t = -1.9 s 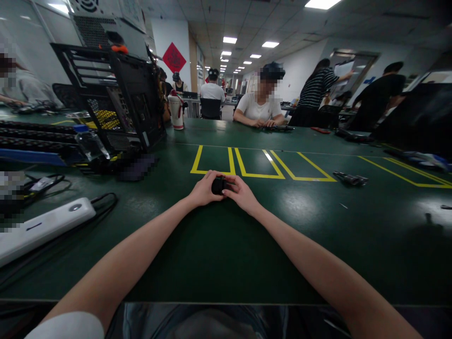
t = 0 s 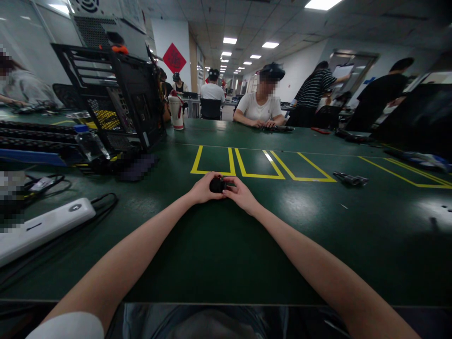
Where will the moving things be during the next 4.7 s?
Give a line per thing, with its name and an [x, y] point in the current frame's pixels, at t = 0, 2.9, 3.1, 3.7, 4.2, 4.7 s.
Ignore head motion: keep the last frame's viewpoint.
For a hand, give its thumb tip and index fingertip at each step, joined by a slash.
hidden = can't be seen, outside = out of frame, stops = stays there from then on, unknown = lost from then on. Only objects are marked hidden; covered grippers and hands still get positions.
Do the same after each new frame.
black computer mouse: [217, 185] [88, 257] [169, 209] [225, 182] [221, 188] [223, 188]
left hand: [224, 196]/[222, 177] [102, 258]/[106, 238] [174, 217]/[176, 204] [230, 193]/[231, 170] [226, 198]/[228, 177] [226, 198]/[228, 178]
right hand: [224, 192]/[223, 180] [324, 244]/[323, 239] [291, 223]/[287, 219] [229, 180]/[230, 177] [227, 192]/[227, 182] [228, 188]/[226, 182]

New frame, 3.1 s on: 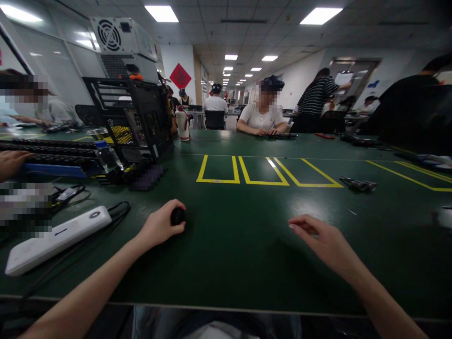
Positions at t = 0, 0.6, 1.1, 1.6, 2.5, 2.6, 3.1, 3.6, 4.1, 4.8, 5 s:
black computer mouse: [177, 217] [230, 190] [225, 196] stops
left hand: [182, 224]/[184, 211] [235, 201]/[235, 178] [231, 206]/[232, 186] stops
right hand: [295, 229]/[291, 226] [233, 188]/[234, 186] [232, 200]/[231, 190] [232, 196]/[230, 190] [231, 199]/[231, 191] stops

